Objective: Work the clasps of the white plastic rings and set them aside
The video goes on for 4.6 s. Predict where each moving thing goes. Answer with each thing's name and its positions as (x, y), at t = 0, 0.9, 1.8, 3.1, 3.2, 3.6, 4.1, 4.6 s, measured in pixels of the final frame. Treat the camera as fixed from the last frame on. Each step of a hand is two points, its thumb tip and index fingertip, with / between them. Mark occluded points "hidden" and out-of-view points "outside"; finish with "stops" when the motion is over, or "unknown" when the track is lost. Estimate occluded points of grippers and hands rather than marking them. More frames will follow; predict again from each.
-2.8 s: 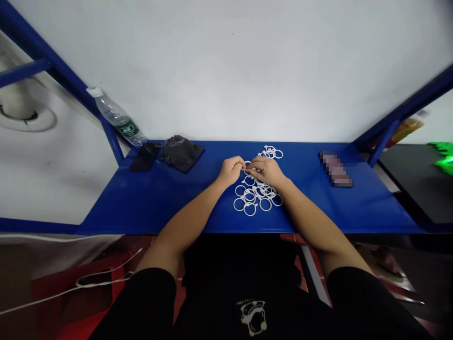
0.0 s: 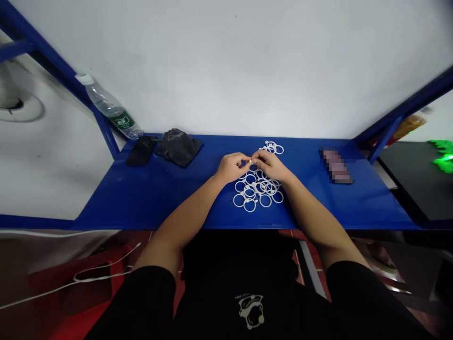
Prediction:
white plastic clasp ring: hidden hidden (252, 171) (250, 162) (250, 164) (250, 159) (267, 155) hidden
right hand: (251, 160)/(253, 162) (249, 162)/(251, 165) (259, 168)/(251, 168) (253, 165)/(252, 165) (252, 166)/(252, 166) (252, 163)/(250, 167) (267, 149)/(262, 148) (252, 162)/(249, 163)

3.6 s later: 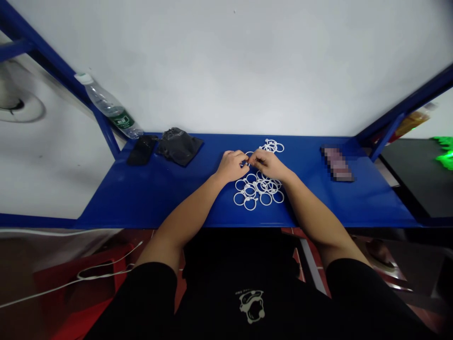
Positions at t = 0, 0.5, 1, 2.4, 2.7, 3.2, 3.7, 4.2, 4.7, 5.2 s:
white plastic clasp ring: (250, 157) (267, 154) hidden hidden hidden hidden hidden hidden hidden hidden
white plastic clasp ring: hidden (242, 167) (248, 163) (262, 155) (265, 156) (263, 156) hidden hidden hidden hidden
white plastic clasp ring: hidden hidden hidden hidden hidden (252, 171) (250, 160) stops
left hand: (245, 165)/(248, 164) (243, 165)/(244, 163) (246, 159)/(246, 161) (257, 172)/(260, 169) (264, 194)/(269, 181) (250, 171)/(252, 172) (247, 159)/(252, 154) (247, 160)/(252, 160) (246, 161)/(251, 161) (241, 159)/(249, 158)
right hand: (252, 162)/(250, 165) (267, 147)/(262, 146) (252, 160)/(250, 161) (267, 155)/(262, 154) (268, 151)/(262, 150) (272, 148)/(266, 139) (255, 158)/(252, 159) (254, 159)/(251, 160) (252, 161)/(249, 162) (251, 164)/(251, 166)

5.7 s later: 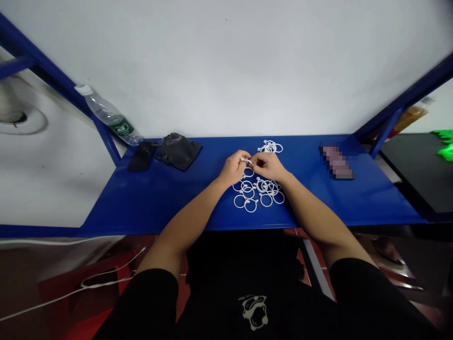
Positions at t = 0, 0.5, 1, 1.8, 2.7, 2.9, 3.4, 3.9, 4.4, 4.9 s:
white plastic clasp ring: (248, 172) (248, 172) (248, 172) (236, 176) (234, 161) (231, 153) (233, 154) (233, 153) (236, 157) (240, 157)
left hand: (242, 160)/(249, 159) (247, 167)/(247, 161) (237, 158)/(241, 154) (234, 175)/(233, 174) (240, 150)/(233, 155) (236, 147)/(231, 148) (236, 146)/(234, 146) (232, 153)/(237, 152) (230, 156)/(239, 158) (238, 159)/(246, 154)
right hand: (250, 165)/(252, 167) (254, 157)/(253, 155) (249, 164)/(241, 154) (255, 160)/(250, 159) (259, 158)/(253, 161) (263, 155)/(257, 160) (260, 155)/(251, 150) (260, 156)/(252, 157) (259, 158)/(248, 152) (269, 155)/(259, 154)

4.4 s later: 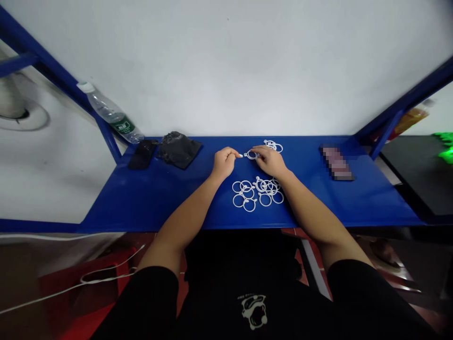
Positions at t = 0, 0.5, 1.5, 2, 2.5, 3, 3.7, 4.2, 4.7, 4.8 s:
white plastic clasp ring: (236, 156) (240, 156) (244, 152) stops
white plastic clasp ring: hidden hidden (257, 177) (252, 166) (251, 165) (240, 154) (236, 154) stops
white plastic clasp ring: hidden hidden hidden hidden hidden hidden (253, 170) (255, 160) (251, 160) (250, 159)
left hand: (231, 155)/(239, 157) (238, 158)/(246, 153) (248, 163)/(251, 162) (250, 167)/(247, 172) (252, 166)/(250, 171) (242, 159)/(241, 155) (252, 172)/(249, 171) (251, 165)/(252, 162) (247, 161)/(251, 158) (245, 160)/(249, 158)
right hand: (259, 157)/(249, 151) (269, 154)/(260, 153) (258, 175)/(252, 175) (254, 165)/(252, 162) (257, 164)/(254, 165) (254, 170)/(249, 167) (256, 168)/(254, 169) (257, 156)/(253, 155) (253, 161)/(249, 160) (253, 162)/(249, 161)

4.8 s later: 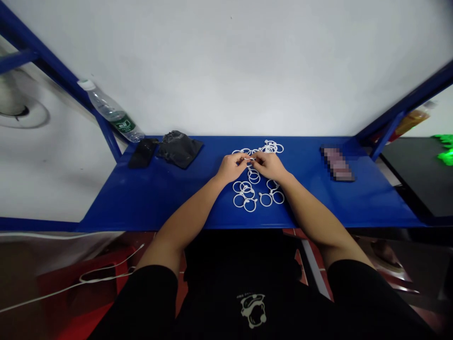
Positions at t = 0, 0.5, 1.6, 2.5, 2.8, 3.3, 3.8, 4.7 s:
white plastic clasp ring: (251, 160) (250, 162) (263, 156) hidden hidden hidden hidden hidden
white plastic clasp ring: (253, 174) (253, 174) (253, 174) (250, 172) (251, 167) (251, 162) stops
white plastic clasp ring: (255, 178) (255, 178) (255, 178) (255, 178) (250, 174) (250, 170) stops
left hand: (246, 160)/(250, 158) (243, 163)/(251, 160) (248, 163)/(251, 160) (247, 172)/(252, 167) (247, 169)/(249, 169) (249, 164)/(247, 171) (248, 165)/(248, 170) (248, 166)/(251, 166)
right hand: (253, 162)/(249, 161) (253, 163)/(250, 164) (260, 154)/(261, 152) (254, 171)/(253, 171) (255, 167)/(250, 165) (256, 161)/(249, 160) (254, 161)/(252, 162) (258, 163)/(254, 166)

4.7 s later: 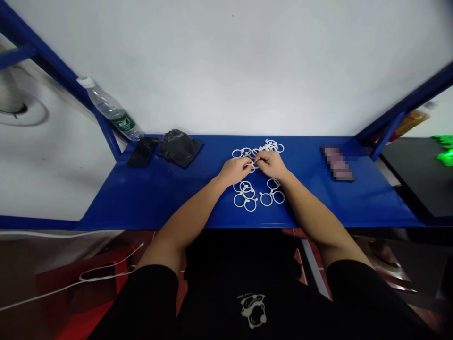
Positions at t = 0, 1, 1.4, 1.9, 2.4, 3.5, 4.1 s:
white plastic clasp ring: (251, 168) (248, 163) (249, 164) (253, 162) (254, 158) hidden hidden
white plastic clasp ring: (273, 184) (273, 184) (273, 184) (273, 184) (273, 184) (253, 160) (248, 162)
left hand: (249, 165)/(252, 165) (247, 164)/(250, 155) (247, 166)/(251, 157) (251, 167)/(255, 157) (248, 159)/(247, 155) (254, 165)/(251, 162) (250, 161)/(254, 157)
right hand: (258, 162)/(255, 165) (253, 164)/(251, 166) (253, 166)/(248, 164) (256, 165)/(255, 166) (264, 167)/(262, 165) (258, 156)/(257, 157) (279, 174)/(274, 170)

